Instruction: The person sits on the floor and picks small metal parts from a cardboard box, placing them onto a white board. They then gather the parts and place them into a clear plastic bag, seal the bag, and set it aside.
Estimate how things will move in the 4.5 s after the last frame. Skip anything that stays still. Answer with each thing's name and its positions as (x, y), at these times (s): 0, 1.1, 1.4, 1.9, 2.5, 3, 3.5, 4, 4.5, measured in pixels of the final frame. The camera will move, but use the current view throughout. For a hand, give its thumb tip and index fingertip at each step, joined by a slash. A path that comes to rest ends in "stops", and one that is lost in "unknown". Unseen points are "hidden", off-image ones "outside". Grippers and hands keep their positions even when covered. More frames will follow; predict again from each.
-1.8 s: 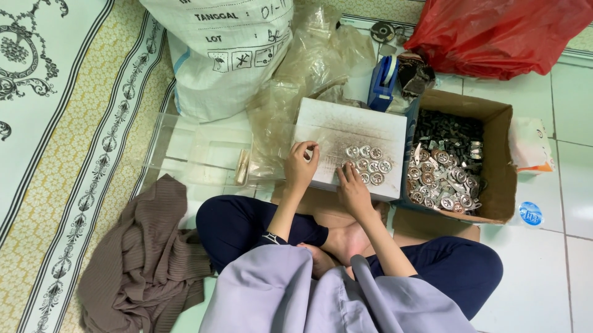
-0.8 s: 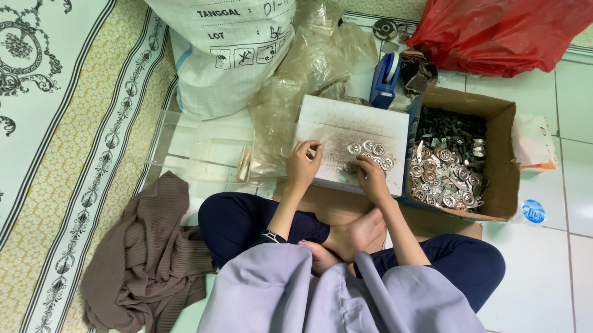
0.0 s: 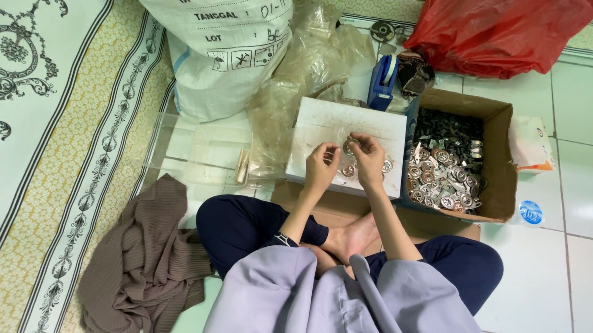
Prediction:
clear plastic bag: (332, 148) (313, 125) (317, 128) (331, 148) (307, 118) (339, 138) (335, 148) (338, 147) (302, 116)
round metal part: (348, 170) (344, 181) (354, 166) (355, 143) hidden hidden hidden hidden hidden
round metal part: (352, 151) (352, 151) (352, 151) (350, 152) (349, 154) (342, 167) (356, 163) hidden hidden
left hand: (338, 149)/(337, 148) (296, 120)/(296, 123) (304, 123)/(306, 126) (344, 141)/(343, 140) (298, 115)/(299, 117) (325, 135)/(327, 135) (326, 139)/(327, 140) (327, 137)/(327, 137) (287, 117)/(288, 117)
right hand: (349, 144)/(353, 134) (343, 188)/(339, 180) (356, 167)/(354, 164) (357, 141)/(361, 135) (346, 165)/(346, 151) (341, 178)/(342, 167) (360, 168)/(359, 162) (372, 131)/(370, 124) (357, 169)/(361, 155)

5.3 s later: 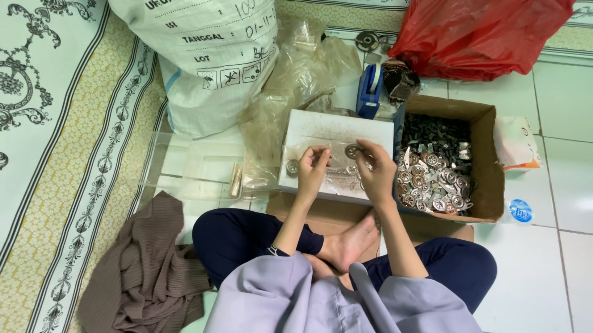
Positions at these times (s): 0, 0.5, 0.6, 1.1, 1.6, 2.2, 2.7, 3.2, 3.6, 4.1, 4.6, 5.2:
clear plastic bag: (317, 161) (321, 149) (315, 145) (324, 154) (335, 155) (319, 152) (307, 146) (297, 162) (307, 162) (309, 163) (321, 157) (331, 161)
round metal part: hidden hidden hidden (362, 173) (370, 151) hidden hidden hidden hidden hidden hidden hidden
round metal part: (366, 186) (366, 186) (366, 186) (366, 186) (366, 186) (366, 186) (360, 180) (360, 175) (361, 155) hidden hidden hidden
round metal part: (362, 173) (362, 173) (362, 173) (362, 173) (362, 173) hidden hidden hidden hidden (348, 156) hidden hidden
round metal part: hidden hidden hidden (350, 170) (350, 170) (350, 170) (350, 170) (350, 170) (350, 170) (350, 170) (350, 170) (351, 157)
left hand: (328, 150)/(329, 150) (302, 140)/(303, 140) (298, 138)/(299, 138) (302, 145)/(303, 145) (320, 147)/(321, 147) (297, 139)/(298, 139) (297, 135)/(298, 136) (321, 148)/(321, 147) (332, 151)/(332, 151) (332, 152)/(333, 152) (310, 144)/(311, 145) (338, 151)/(339, 151)
right hand: (358, 153)/(359, 140) (355, 178)/(364, 159) (357, 181)/(361, 164) (362, 181)/(358, 168) (377, 152)/(376, 140) (370, 150)/(366, 139) (358, 187)/(356, 179) (360, 184)/(365, 172) (355, 160)/(360, 148) (347, 163)/(350, 150) (358, 146)/(362, 140) (354, 146)/(356, 142)

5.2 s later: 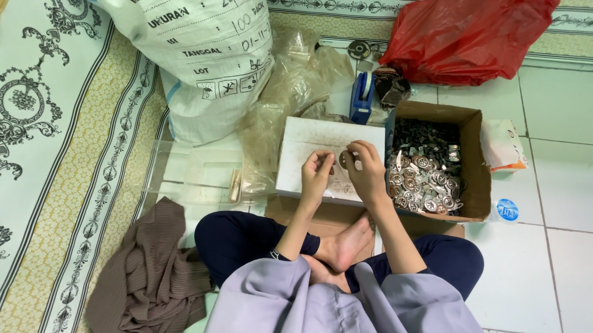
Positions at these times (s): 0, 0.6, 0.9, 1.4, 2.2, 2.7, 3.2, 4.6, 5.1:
clear plastic bag: (326, 165) (297, 144) (309, 156) (313, 159) (294, 153) (292, 153) (309, 157) (288, 149) (307, 153)
round metal part: (354, 165) (354, 165) hidden hidden hidden (342, 167) (336, 172) hidden hidden
round metal part: (348, 160) (348, 160) (348, 160) (348, 160) (348, 160) (348, 160) hidden (344, 164) (341, 177)
left hand: (333, 155)/(333, 155) (281, 136)/(283, 138) (298, 144)/(299, 145) (306, 150)/(306, 150) (280, 141)/(280, 142) (275, 139)/(275, 140) (304, 147)/(305, 147) (268, 141)/(268, 142) (293, 144)/(294, 144)
right hand: (348, 150)/(350, 146) (350, 183)/(357, 151) (347, 177)/(341, 166) (351, 173)/(349, 162) (343, 155)/(338, 149) (337, 178)/(338, 164) (337, 181)/(343, 167) (342, 174)/(342, 161) (336, 195)/(335, 179)

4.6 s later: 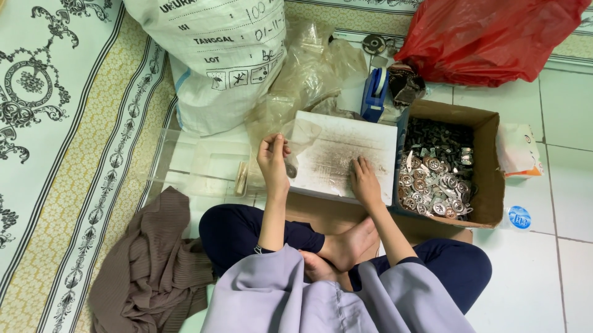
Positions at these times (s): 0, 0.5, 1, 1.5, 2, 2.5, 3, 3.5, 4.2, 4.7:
clear plastic bag: (301, 146) (321, 151) (329, 154) (346, 169) (315, 144) (368, 141) (359, 130) (378, 131) (383, 156) (385, 159)
round metal part: (355, 163) (351, 176) (359, 187) hidden hidden hidden hidden hidden hidden hidden
left hand: (281, 137)/(281, 137) (307, 141)/(307, 141) (315, 143)/(316, 144) (342, 149)/(341, 150) (322, 143)/(323, 143) (336, 159)/(322, 134) (343, 167)/(337, 163) (346, 161)/(337, 174) (344, 183)/(349, 149) (343, 172)/(345, 154)
right hand: (352, 173)/(353, 160) (344, 194)/(345, 178) (361, 193)/(353, 184) (360, 149)/(366, 134) (310, 185)/(323, 146) (362, 156)/(353, 149) (363, 157)/(365, 152) (371, 153)/(374, 137) (374, 157)/(366, 156) (374, 168)/(368, 155)

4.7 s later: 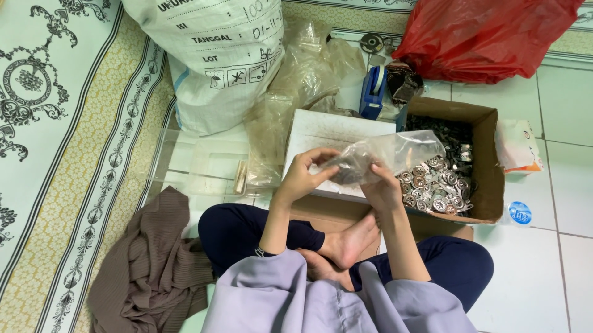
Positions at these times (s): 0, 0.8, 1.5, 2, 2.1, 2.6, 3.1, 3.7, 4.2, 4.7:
clear plastic bag: (380, 157) (391, 142) (390, 152) (373, 153) (364, 155) (354, 170) (351, 170) (352, 172) (334, 174) (342, 167)
left hand: (339, 171)/(340, 153) (350, 175)/(340, 162) (346, 170)/(343, 148) (349, 170)/(350, 145) (357, 173)/(348, 142) (351, 164)/(357, 156) (350, 167)/(339, 161) (339, 164)/(333, 161) (334, 161)/(328, 157) (334, 159)/(330, 157)
right hand: (370, 167)/(364, 154) (374, 158)/(365, 149) (379, 160)/(370, 147) (365, 157)/(371, 157) (361, 158)/(369, 158) (370, 159)/(363, 156) (367, 160)/(369, 154) (381, 157)/(372, 156) (347, 166)/(344, 162) (358, 159)/(352, 155)

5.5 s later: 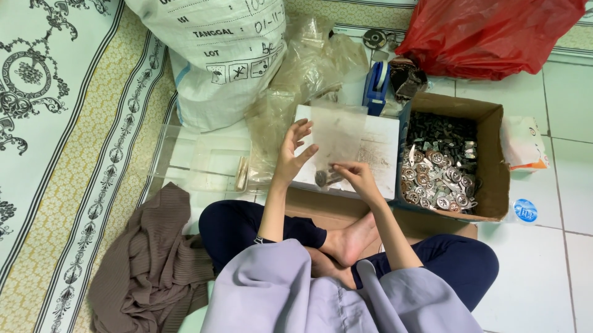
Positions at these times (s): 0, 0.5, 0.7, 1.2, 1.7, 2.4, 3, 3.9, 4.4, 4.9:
clear plastic bag: (335, 146) (359, 143) (344, 148) (338, 155) (347, 147) (343, 156) (347, 154) (342, 152) (343, 155) (341, 148)
left hand: (319, 146)/(305, 120) (324, 165)/(325, 165) (317, 163)/(307, 157) (305, 164)/(292, 150) (324, 172)/(320, 151) (323, 167)/(318, 149) (320, 167)/(316, 150) (321, 166)/(314, 148) (322, 165)/(315, 148) (336, 162)/(321, 139)
right hand: (328, 168)/(325, 164) (344, 158)/(338, 157) (342, 160)/(334, 160) (375, 161)/(377, 161) (319, 158)/(319, 146) (361, 144)/(370, 127) (321, 175)/(316, 157) (371, 138)/(380, 126) (375, 144)/(379, 145) (360, 137)/(361, 131)

